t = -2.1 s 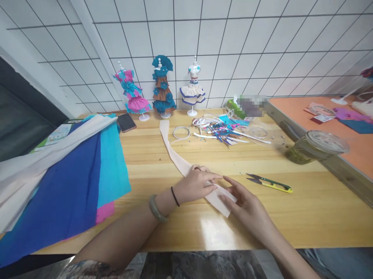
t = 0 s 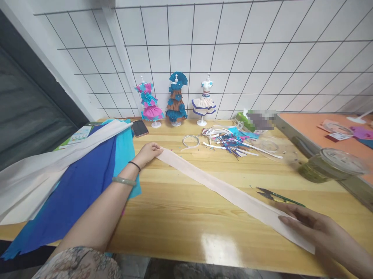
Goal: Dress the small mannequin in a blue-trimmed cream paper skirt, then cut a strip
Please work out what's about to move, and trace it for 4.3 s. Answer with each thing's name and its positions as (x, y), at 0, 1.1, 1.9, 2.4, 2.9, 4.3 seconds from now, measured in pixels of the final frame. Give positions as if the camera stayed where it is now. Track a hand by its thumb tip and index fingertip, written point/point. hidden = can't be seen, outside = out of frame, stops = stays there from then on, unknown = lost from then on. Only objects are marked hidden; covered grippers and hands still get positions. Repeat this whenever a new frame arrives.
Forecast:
cream paper strip: (220, 188) (211, 177) (220, 179) stops
yellow and black thread snips: (280, 198) (280, 198) (280, 198) (280, 198) (272, 195) (255, 190)
left hand: (165, 150)/(161, 149) (151, 169)/(153, 163) (204, 210)/(200, 186) (201, 213)/(199, 187) (199, 210)/(199, 187) (236, 220)/(234, 194)

